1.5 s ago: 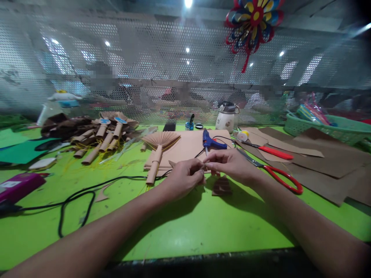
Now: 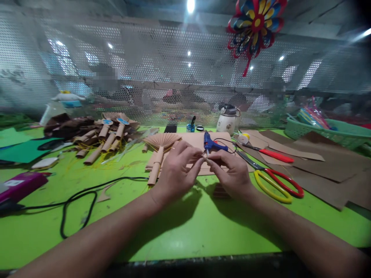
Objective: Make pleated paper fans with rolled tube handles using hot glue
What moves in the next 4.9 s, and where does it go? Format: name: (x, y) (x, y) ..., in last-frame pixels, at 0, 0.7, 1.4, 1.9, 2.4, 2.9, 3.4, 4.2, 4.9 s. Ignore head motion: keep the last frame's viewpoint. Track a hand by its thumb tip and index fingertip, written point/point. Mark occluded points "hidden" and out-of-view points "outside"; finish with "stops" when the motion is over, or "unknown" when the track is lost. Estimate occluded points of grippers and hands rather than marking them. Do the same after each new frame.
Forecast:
small brown pleated paper piece: (205, 157) (205, 163) (203, 163) (195, 180) (207, 173) (205, 171) (205, 169) (204, 169) (203, 159)
left hand: (204, 160)/(203, 158) (206, 167)/(205, 172) (205, 163)/(206, 173) (206, 174)/(206, 183) (210, 179)/(205, 181) (205, 172)/(202, 179) (204, 173)/(202, 179) (203, 171)/(202, 178) (199, 164)/(197, 171)
right hand: (209, 162)/(206, 161) (206, 164)/(207, 168) (210, 165)/(204, 160) (211, 172)/(203, 172) (209, 173)/(209, 179) (208, 172)/(205, 176) (208, 171)/(208, 176) (207, 171)/(207, 176) (208, 165)/(201, 160)

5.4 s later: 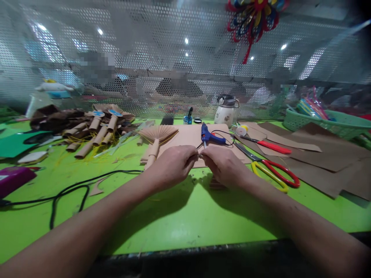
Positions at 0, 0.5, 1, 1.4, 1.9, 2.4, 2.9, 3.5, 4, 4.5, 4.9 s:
large tan pleated fan with tube handle: (157, 143) (157, 143) (157, 143) (157, 143) (157, 143) (157, 143) (157, 143) (157, 143) (151, 123) (151, 116) (139, 106)
small brown pleated paper piece: (199, 154) (199, 155) (202, 161) (200, 156) (201, 159) (199, 160) (188, 153) (198, 143) (196, 154) stops
left hand: (195, 158)/(193, 165) (196, 158)/(193, 165) (198, 164)/(197, 167) (197, 160)/(197, 167) (197, 162)/(200, 173) (194, 165)/(194, 167) (164, 125)/(167, 136) (161, 143)/(156, 147) (155, 128)/(152, 136) (162, 120)/(158, 130) (151, 114)/(150, 121)
right hand: (205, 158)/(204, 165) (202, 157)/(201, 164) (203, 162)/(202, 169) (203, 160)/(200, 165) (204, 160)/(202, 168) (201, 160)/(201, 167) (207, 152)/(204, 156) (213, 149)/(212, 155) (207, 155)/(212, 163) (211, 146)/(213, 157) (206, 152)/(206, 160)

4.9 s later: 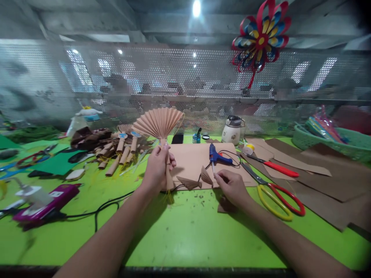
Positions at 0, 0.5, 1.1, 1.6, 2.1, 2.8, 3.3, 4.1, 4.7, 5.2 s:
large tan pleated fan with tube handle: (163, 141) (165, 143) (173, 145) (181, 149) (182, 151) (188, 158) (186, 160) (186, 160) (189, 162) (187, 159)
small brown pleated paper piece: (206, 175) (203, 173) (202, 171) (205, 168) (206, 169) (202, 174) (206, 176) (213, 166) stops
small brown pleated paper piece: (189, 183) (189, 183) (199, 168) (203, 166) (204, 167) (197, 172) (195, 177) (196, 177) (199, 176) (198, 175)
left hand: (171, 146)/(170, 150) (166, 146)/(173, 150) (174, 151)/(180, 155) (183, 156)/(188, 159) (191, 162)/(188, 164) (203, 175)/(193, 172) (198, 176)/(190, 172) (198, 177)/(192, 172) (198, 179)/(193, 173) (197, 175)/(191, 171)
right hand: (216, 176)/(215, 183) (199, 188)/(199, 187) (204, 182)/(207, 191) (206, 181)/(205, 185) (206, 181)/(205, 186) (207, 177)/(207, 186) (210, 182)/(213, 184) (218, 179)/(219, 181) stops

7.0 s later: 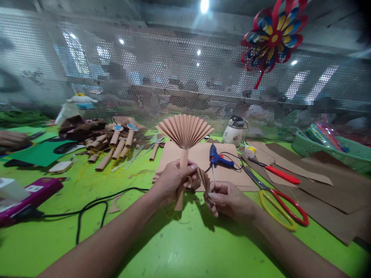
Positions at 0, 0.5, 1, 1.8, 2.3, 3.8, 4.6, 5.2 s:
large tan pleated fan with tube handle: (185, 151) (183, 150) (182, 151) (188, 152) (186, 155) (187, 152) (193, 154) (182, 137)
small brown pleated paper piece: (205, 181) (202, 179) (201, 179) (200, 172) (197, 178) (217, 159) (211, 160) (205, 185)
left hand: (200, 167)/(195, 167) (196, 166)/(192, 166) (196, 166)/(191, 166) (201, 166)/(199, 170) (199, 168)/(195, 172) (187, 159)/(189, 162) (191, 165)/(199, 165) (180, 151)/(182, 151)
right hand: (211, 198)/(210, 199) (210, 190)/(211, 192) (201, 198)/(209, 203) (211, 182)/(209, 193) (203, 191)/(205, 200) (220, 174)/(223, 187) (218, 178)/(217, 188) (216, 181)/(221, 191)

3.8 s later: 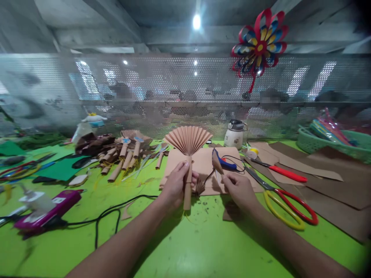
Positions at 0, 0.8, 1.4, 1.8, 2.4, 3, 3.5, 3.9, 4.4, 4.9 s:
large tan pleated fan with tube handle: (189, 158) (195, 159) (183, 144) (183, 145) (184, 146) (198, 153) (198, 152) (199, 149) (203, 149) (226, 168)
blue hot glue gun: (223, 162) (223, 162) (223, 162) (216, 160) (234, 148) (232, 169) (238, 169) (226, 174) (222, 177) (228, 187)
small brown pleated paper piece: (217, 162) (211, 163) (207, 189) stops
left hand: (189, 164)/(192, 167) (193, 170)/(201, 169) (182, 157)/(184, 157) (184, 160)/(189, 161) (186, 159)/(188, 162) (199, 169)/(199, 167) (198, 170)/(199, 174) (192, 169)/(201, 167) (196, 169)/(206, 170) (216, 185)/(226, 196)
right hand: (222, 177)/(226, 189) (219, 180)/(219, 190) (220, 184)/(225, 193) (220, 163)/(222, 160) (229, 156)/(226, 156) (230, 177)/(228, 188) (233, 173)/(230, 183) (229, 180)/(225, 173) (228, 176)/(222, 172) (230, 167)/(222, 174)

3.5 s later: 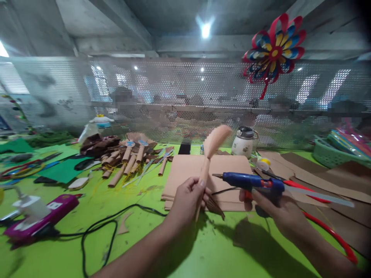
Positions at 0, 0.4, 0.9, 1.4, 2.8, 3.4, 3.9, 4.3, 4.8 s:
large tan pleated fan with tube handle: (207, 161) (208, 158) (214, 158) (240, 183) (222, 172) (208, 165) (203, 161) (202, 161) (210, 163)
blue hot glue gun: (255, 185) (236, 187) (234, 191) (243, 207) (243, 207) (231, 193) (237, 189) (254, 183) (247, 186)
left hand: (207, 182)/(208, 187) (200, 181)/(210, 179) (205, 181)/(217, 184) (229, 203)/(241, 218) (219, 192)/(226, 200) (209, 184)/(207, 187) (207, 179)/(204, 186) (205, 181)/(202, 174) (214, 188)/(214, 185)
right hand: (249, 190)/(244, 200) (239, 194)/(235, 185) (241, 191)/(233, 185) (247, 183)/(236, 191) (233, 188)/(226, 202) (240, 199)/(232, 191) (244, 196)/(239, 186) (249, 190)/(240, 195) (242, 190)/(242, 206)

